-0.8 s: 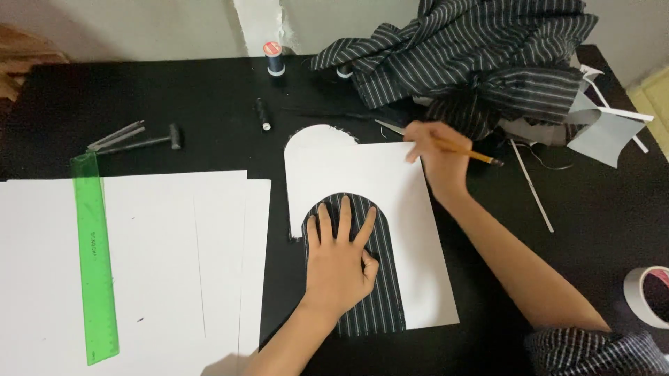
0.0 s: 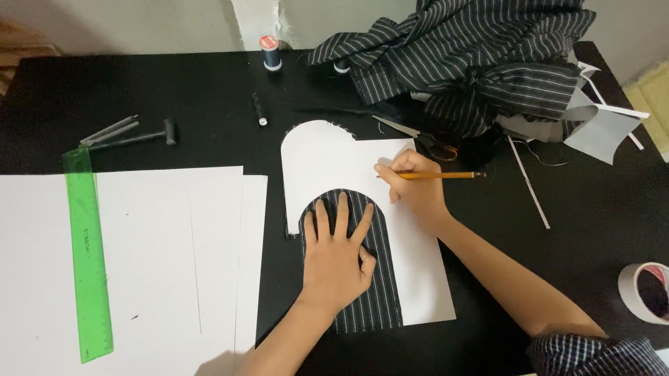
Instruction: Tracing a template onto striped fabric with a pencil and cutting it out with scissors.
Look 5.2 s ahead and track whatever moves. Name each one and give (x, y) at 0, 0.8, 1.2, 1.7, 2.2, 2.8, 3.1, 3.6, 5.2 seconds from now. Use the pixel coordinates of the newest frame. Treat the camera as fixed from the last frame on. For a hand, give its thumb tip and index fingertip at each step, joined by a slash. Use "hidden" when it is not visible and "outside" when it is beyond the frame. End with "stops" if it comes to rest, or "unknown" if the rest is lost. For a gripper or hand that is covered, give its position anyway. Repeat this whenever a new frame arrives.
yellow pencil: (437, 175) (421, 162) (419, 164) (418, 161) (416, 159) (423, 161) (498, 164) (525, 302) (642, 308)
left hand: (361, 251)/(371, 206) (360, 251)/(371, 207) (360, 251)/(371, 207) (360, 251)/(371, 207) (360, 251)/(371, 207) (360, 251)/(371, 207) (360, 250)/(372, 207) (360, 252)/(372, 209) outside
right hand: (376, 166)/(389, 177) (386, 161)/(399, 183) (387, 164)/(401, 185) (383, 162)/(398, 183) (386, 164)/(401, 183) (387, 163)/(402, 184) (425, 143)/(431, 161) (435, 249)/(442, 269) (539, 169)/(545, 161)

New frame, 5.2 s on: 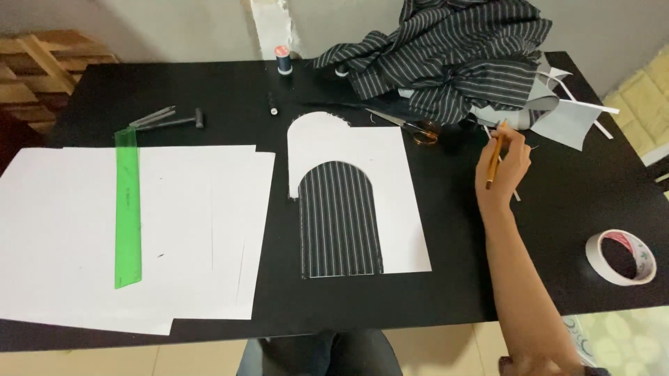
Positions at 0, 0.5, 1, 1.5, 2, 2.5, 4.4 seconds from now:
yellow pencil: (495, 157) (448, 162) (419, 169) stops
arch-shaped striped fabric piece: (339, 221) (339, 221) (339, 221) (337, 223) (232, 212) (228, 207) (228, 207)
scissors with black and orange handles: (405, 125) (405, 125) (405, 125) (395, 125) (394, 189) (387, 121) (364, 135)
white rectangular card sheet: (377, 195) (377, 195) (377, 195) (377, 195) (377, 195) (352, 198) (217, 31)
right hand: (497, 141)/(499, 132) (464, 147)/(457, 140) (446, 131)/(435, 122) (412, 138)/(414, 131) (407, 210)/(411, 201) (398, 135)/(405, 124) (376, 154)/(368, 188)

